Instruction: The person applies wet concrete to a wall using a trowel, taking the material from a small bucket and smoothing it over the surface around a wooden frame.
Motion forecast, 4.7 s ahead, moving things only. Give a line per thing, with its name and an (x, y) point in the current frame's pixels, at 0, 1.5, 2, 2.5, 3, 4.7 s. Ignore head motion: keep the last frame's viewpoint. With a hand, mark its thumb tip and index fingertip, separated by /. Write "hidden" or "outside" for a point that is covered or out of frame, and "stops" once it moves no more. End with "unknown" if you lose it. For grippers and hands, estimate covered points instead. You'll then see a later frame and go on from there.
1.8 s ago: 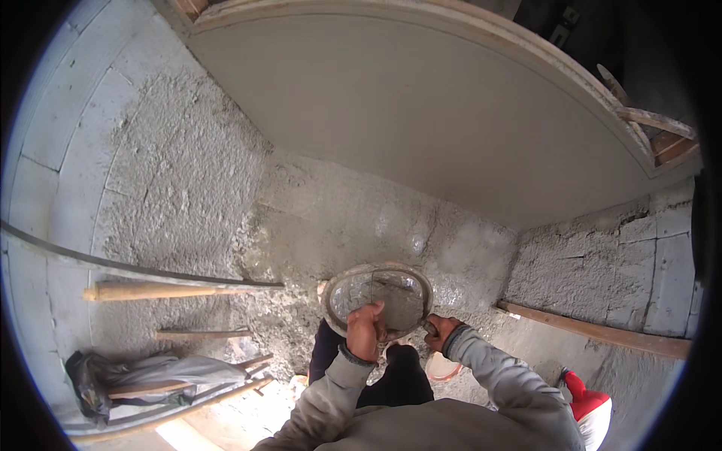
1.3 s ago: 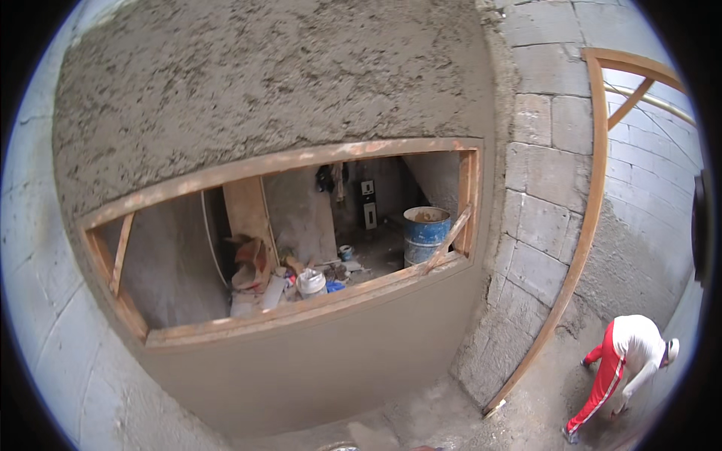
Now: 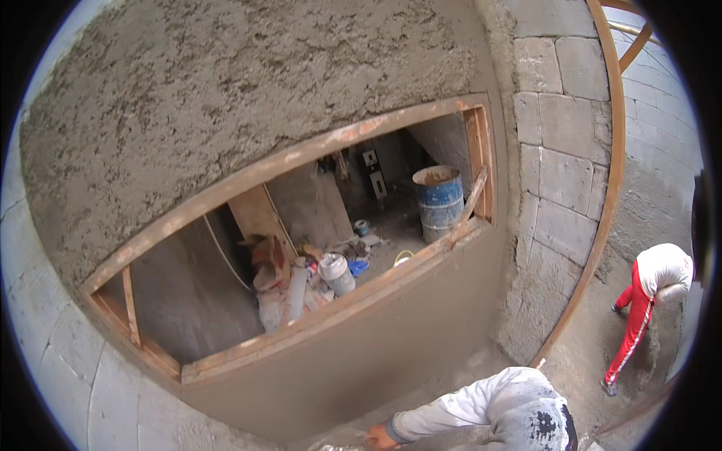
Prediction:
small concrete-coated bucket: (338, 443) (358, 414) (352, 448) outside (359, 450) (346, 446)
wooden-handled trowel: hidden (609, 89) (533, 353) outside outside outside
left hand: outside (311, 427)/(317, 442) (322, 446)/outside outside (344, 445)/outside (323, 433)/(323, 446)
right hand: (381, 448)/(374, 446) (560, 79)/(592, 83) (391, 447)/(388, 441) outside outside outside

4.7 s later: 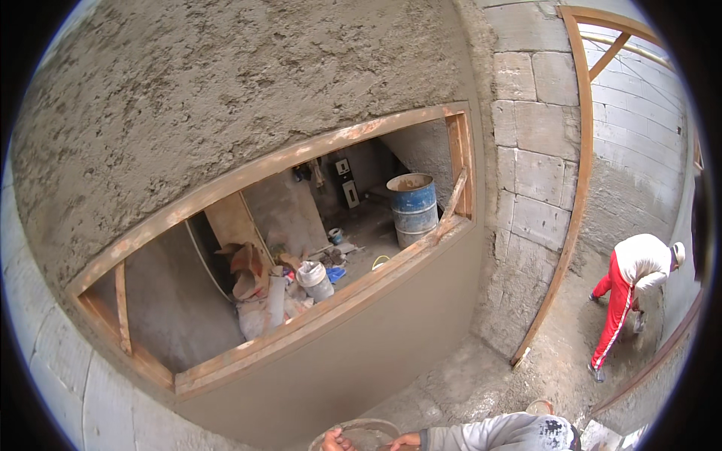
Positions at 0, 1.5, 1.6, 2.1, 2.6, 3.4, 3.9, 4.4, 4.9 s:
small concrete-coated bucket: (361, 436) (365, 421) (366, 429) (393, 423) (386, 406) (373, 411) (365, 413) (365, 399) (366, 407)
wooden-handled trowel: (381, 446) (391, 380) (386, 419) (416, 434) (507, 277) (373, 309) (389, 344) (407, 379) (548, 58)
left hand: (336, 427)/(338, 440) (331, 420)/(335, 435) (345, 419)/(345, 433) (370, 418)/(366, 432) (354, 410)/(355, 423) (322, 419)/(328, 431) (352, 407)/(353, 417) (322, 406)/(324, 418) (286, 438)/(293, 448)
right hand: (390, 448)/outside (417, 388)/(406, 381) (401, 427)/(394, 422) (428, 442)/(420, 442) (532, 301)/(513, 287) (407, 318)/(390, 308) (387, 429)/(383, 430) (443, 384)/(418, 385) (508, 61)/(532, 61)

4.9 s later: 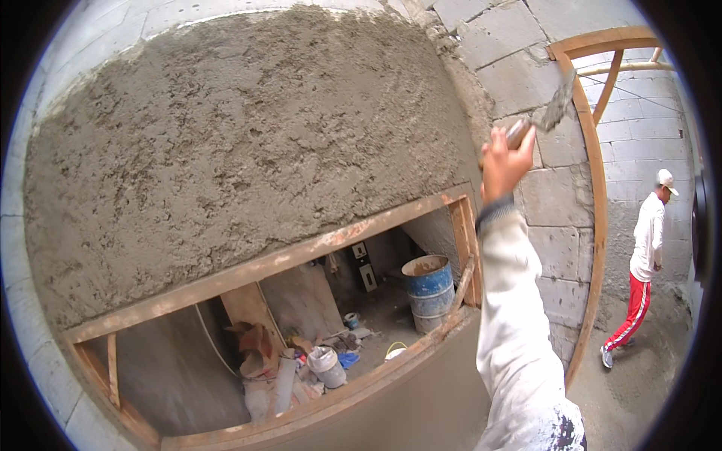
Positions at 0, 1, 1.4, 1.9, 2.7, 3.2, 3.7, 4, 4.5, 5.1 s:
wooden-handled trowel: (543, 118) outside outside (454, 425) (354, 73) outside outside outside (564, 195) outside
right hand: (497, 134)/(525, 126) outside outside (478, 443)/(459, 434) (371, 114)/(369, 87) outside outside outside (510, 223)/(544, 209) outside

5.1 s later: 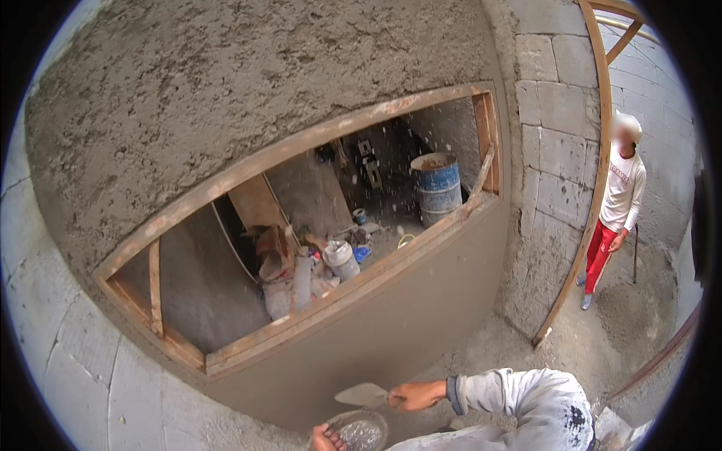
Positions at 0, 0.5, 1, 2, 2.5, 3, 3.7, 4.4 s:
small concrete-coated bucket: (358, 432) (358, 439) (360, 427) (366, 431) (369, 433) (373, 425) (355, 436) (336, 446)
wooden-handled trowel: (378, 397) (389, 446) (445, 375) (289, 281) (385, 440) (402, 420) (508, 112) (361, 449)
left hand: (325, 423)/(325, 437) (336, 421)/(330, 434) (315, 414)/(315, 427) outside (359, 424)/(354, 436) (328, 413)/(330, 427) (284, 441)/outside (335, 438)/(332, 449)
right hand: (396, 403)/(393, 400) (398, 447)/(392, 446) (477, 393)/(454, 380) (335, 330)/(322, 312) (388, 445)/(390, 448) (430, 424)/(414, 422) (448, 121)/(485, 118) outside

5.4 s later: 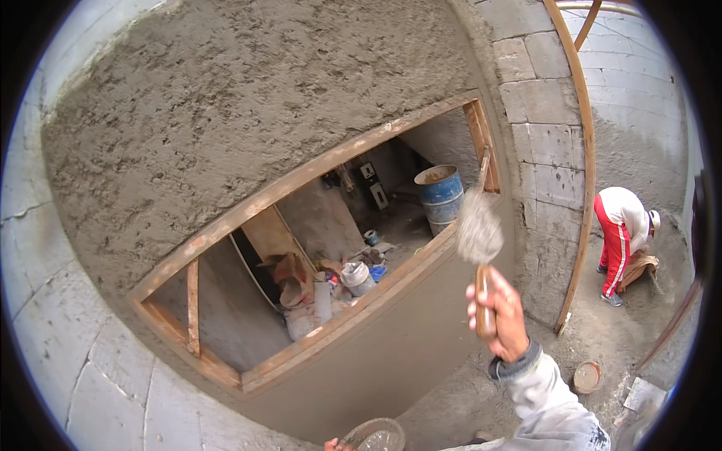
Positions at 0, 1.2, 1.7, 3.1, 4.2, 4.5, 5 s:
small concrete-coated bucket: (373, 437) (393, 420) (394, 413) (396, 421) (387, 421) (385, 420) (411, 413)
wooden-handled trowel: (482, 257) hidden (427, 409) hidden (510, 45) (390, 200) (409, 379)
left hand: (333, 436)/(338, 448) (389, 416)/(394, 424) (351, 407)/(356, 422) (405, 411)/(404, 423) (351, 424)/(361, 434) (357, 418)/(364, 431) (411, 428)/(403, 426)
right hand: (482, 295)/(484, 267) (416, 438)/(415, 442) (457, 409)/(442, 412) (420, 439)/(421, 443) (474, 59)/(502, 49) (423, 245)/(415, 228) (406, 396)/(404, 394)

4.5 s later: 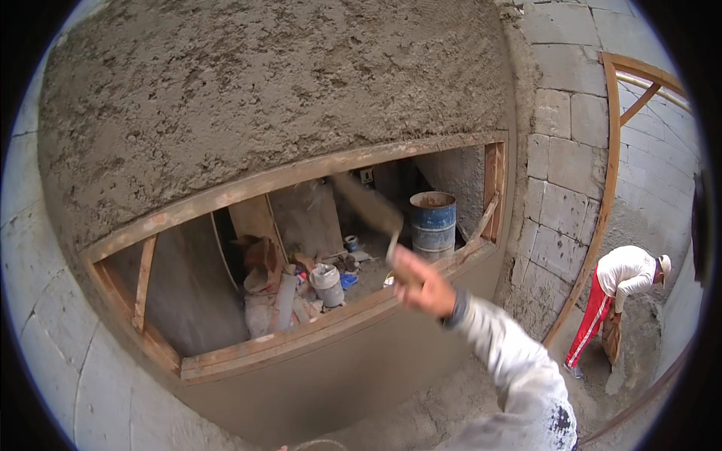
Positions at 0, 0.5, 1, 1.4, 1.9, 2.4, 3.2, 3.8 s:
small concrete-coated bucket: (318, 446) (346, 445) (376, 441) outside outside (369, 445) (369, 432) (369, 430)
wooden-handled trowel: (386, 228) (353, 415) (388, 388) (411, 450) outside outside (385, 417) outside
left hand: (291, 437)/(294, 450) outside (363, 445)/(357, 441) outside/(347, 448) outside outside (349, 449)/(345, 438) (349, 448)/(346, 437)
right hand: (407, 289)/(404, 267) (345, 431)/(344, 428) (371, 416)/(370, 408) outside outside/(380, 450) outside (409, 440)/(404, 429) outside

